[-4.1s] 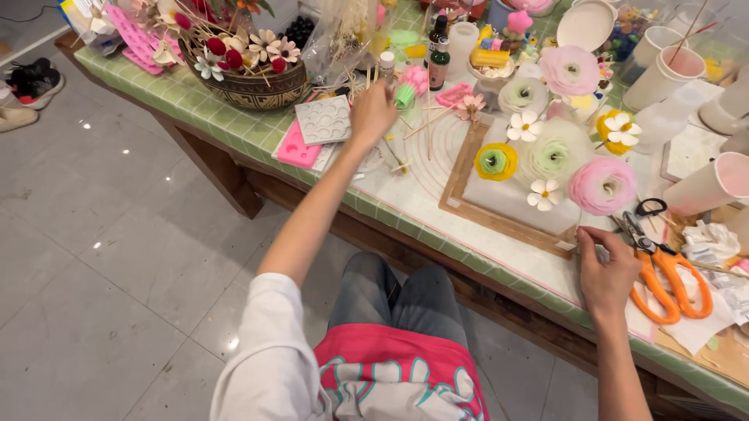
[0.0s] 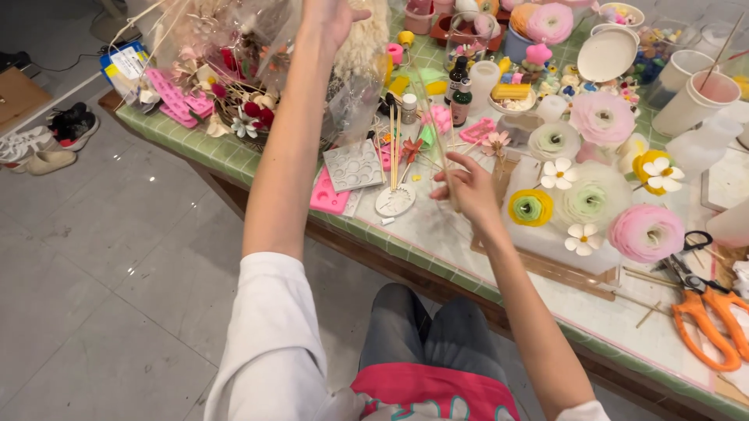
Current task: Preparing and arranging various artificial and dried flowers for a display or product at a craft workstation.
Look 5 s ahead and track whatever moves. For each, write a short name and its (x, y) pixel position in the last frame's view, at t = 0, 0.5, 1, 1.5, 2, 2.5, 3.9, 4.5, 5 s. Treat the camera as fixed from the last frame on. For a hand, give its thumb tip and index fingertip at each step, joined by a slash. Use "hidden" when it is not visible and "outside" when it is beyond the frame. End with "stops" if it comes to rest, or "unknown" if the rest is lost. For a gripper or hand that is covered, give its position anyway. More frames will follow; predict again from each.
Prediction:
cream dried flower bouquet in clear cellophane: hidden hidden (409, 74) (370, 83) (372, 81) (368, 84) (363, 76) stops
right hand: (447, 176)/(444, 154) (405, 173)/(405, 157) (386, 192)/(407, 170) (389, 208)/(398, 188) (392, 213)/(396, 199) (391, 216)/(395, 205) stops

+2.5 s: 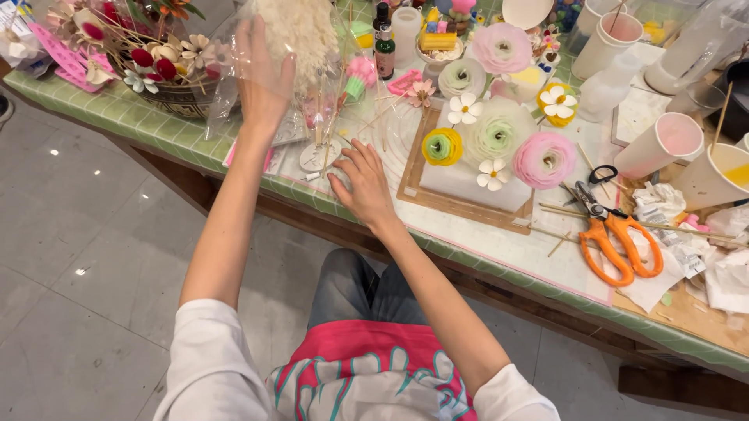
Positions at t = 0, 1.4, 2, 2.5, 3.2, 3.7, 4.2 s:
cream dried flower bouquet in clear cellophane: (295, 35) (293, 29) (292, 30) (290, 28) (293, 30) (308, 49) (327, 59)
left hand: (291, 55)/(257, 14) (285, 52)/(240, 9) (281, 54)/(249, 20) (277, 60)/(275, 46) (295, 60)/(287, 58) (284, 20)/(285, 25) (306, 85)/(295, 76)
right hand: (332, 177)/(335, 165) (334, 174)/(336, 170) (333, 174)/(335, 170) (333, 175)/(336, 170) (328, 183)/(338, 143) (341, 169)/(374, 129) (362, 178)/(365, 180)

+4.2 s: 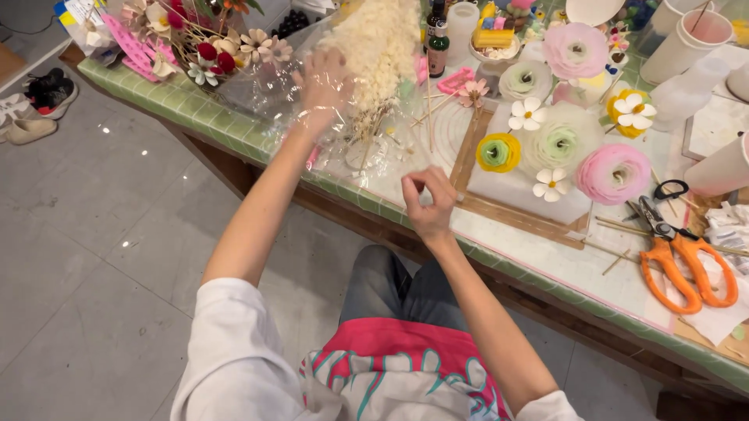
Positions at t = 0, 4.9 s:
cream dried flower bouquet in clear cellophane: (374, 56) (172, 297)
orange-handled scissors: (674, 251) (318, 304)
right hand: (407, 178)/(409, 180) (314, 317)/(316, 292)

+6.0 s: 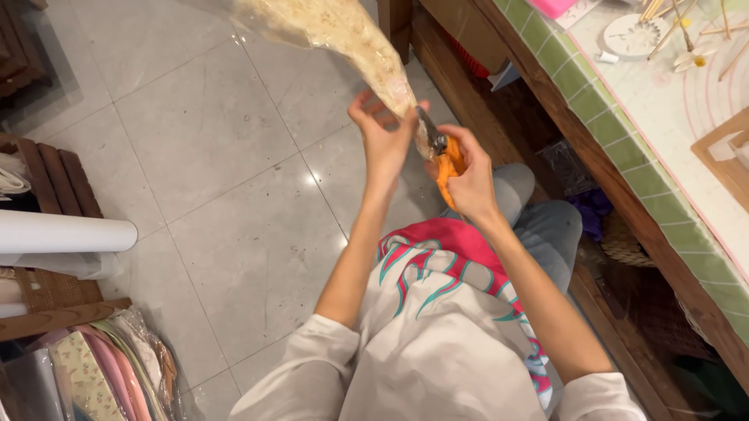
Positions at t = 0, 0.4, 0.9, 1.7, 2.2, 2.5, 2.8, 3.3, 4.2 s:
cream dried flower bouquet in clear cellophane: (328, 26) (317, 12) (320, 26) (374, 3) (362, 1) (410, 21) (315, 10) (228, 21) outside
orange-handled scissors: (445, 158) (433, 155) (438, 170) (470, 146) (461, 147) (483, 160) (471, 165) (455, 180) (463, 177)
left hand: (421, 109)/(374, 93) (393, 115)/(393, 132) (416, 110)/(416, 111) (456, 116)/(442, 96) (433, 93)/(444, 86) (399, 108)/(404, 112) (423, 141)/(437, 129) (421, 126)/(437, 122) (409, 133)/(399, 133)
right hand: (426, 167)/(436, 137) (410, 164)/(419, 137) (421, 175)/(407, 176) (440, 158)/(452, 137) (431, 160)/(445, 142) (452, 164)/(467, 145) (455, 169)/(433, 165) (446, 191)/(425, 196) (438, 190)/(438, 131)

